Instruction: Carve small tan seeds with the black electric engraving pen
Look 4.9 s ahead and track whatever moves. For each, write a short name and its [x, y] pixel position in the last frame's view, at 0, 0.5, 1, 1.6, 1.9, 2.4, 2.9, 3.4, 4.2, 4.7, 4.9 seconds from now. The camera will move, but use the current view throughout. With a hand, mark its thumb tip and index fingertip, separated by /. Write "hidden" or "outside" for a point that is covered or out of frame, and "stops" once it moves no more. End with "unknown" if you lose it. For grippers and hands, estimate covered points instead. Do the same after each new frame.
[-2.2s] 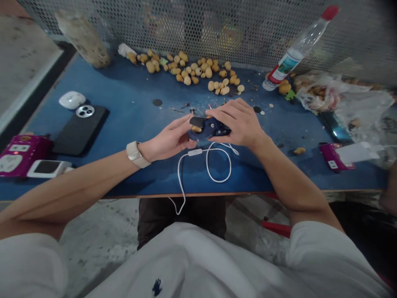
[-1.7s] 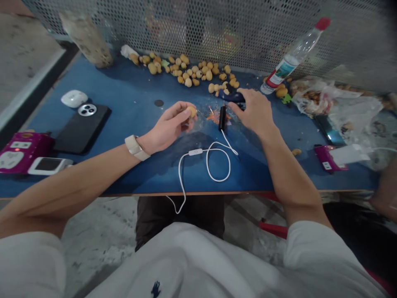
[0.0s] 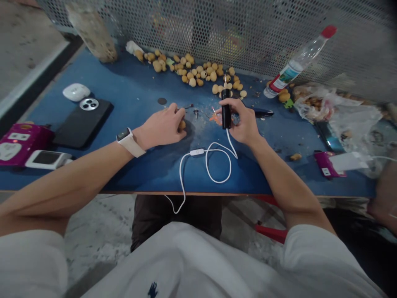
small tan seed: [182, 125] [194, 128] [194, 129] hidden hidden hidden hidden hidden hidden hidden hidden
black electric engraving pen with white cord: [226, 108] [242, 108] [228, 122] [224, 134] [223, 134] [236, 121] [216, 140] [215, 138] [201, 127] [205, 130] [202, 128]
left hand: [183, 130]/[185, 121] [191, 130]/[195, 125] [191, 131]/[197, 127] [190, 130]/[195, 133] [191, 129]/[194, 135] [189, 128]/[194, 130] [190, 118]/[198, 108] [188, 113]/[189, 115] [189, 116]/[187, 121] [191, 119]/[188, 125] [191, 120]/[191, 123]
right hand: [220, 113]/[214, 106] [237, 103]/[225, 114] [213, 122]/[214, 126] [215, 142]/[220, 140] [218, 142]/[218, 140] [221, 115]/[221, 124] [207, 136]/[208, 141] [206, 136]/[207, 139] [211, 129]/[209, 120] [207, 132]/[205, 122] [208, 133]/[203, 120]

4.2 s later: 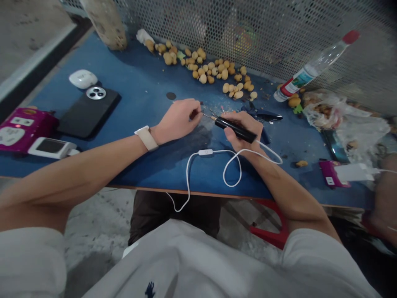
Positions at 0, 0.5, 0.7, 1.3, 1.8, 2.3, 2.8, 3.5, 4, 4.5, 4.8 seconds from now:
black electric engraving pen with white cord: [234, 129] [232, 131] [233, 129] [234, 107] [237, 120] [231, 119] [230, 121] [228, 125] stops
left hand: [197, 113]/[195, 118] [199, 117]/[196, 122] [199, 117]/[199, 120] [210, 147]/[204, 150] [210, 151]/[205, 153] [209, 153]/[207, 146] [196, 122]/[203, 108] [202, 127]/[201, 122] [207, 127]/[200, 123] stops
right hand: [221, 129]/[218, 119] [216, 132]/[214, 121] [218, 133]/[212, 119] [237, 112]/[230, 103] [226, 119]/[239, 114] [227, 130]/[240, 121] [218, 127]/[231, 119] [215, 129]/[216, 125] [213, 131]/[215, 126] stops

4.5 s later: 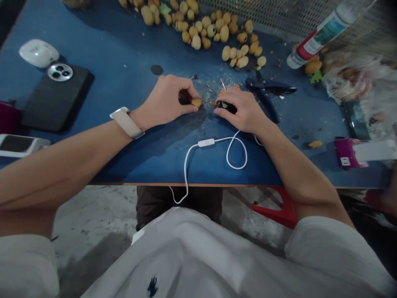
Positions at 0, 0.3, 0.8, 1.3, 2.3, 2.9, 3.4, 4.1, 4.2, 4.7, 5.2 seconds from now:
left hand: [200, 109]/[195, 104] [204, 109]/[195, 103] [203, 107]/[196, 104] [203, 107]/[198, 105] [203, 109]/[203, 107] [205, 110]/[201, 106] stops

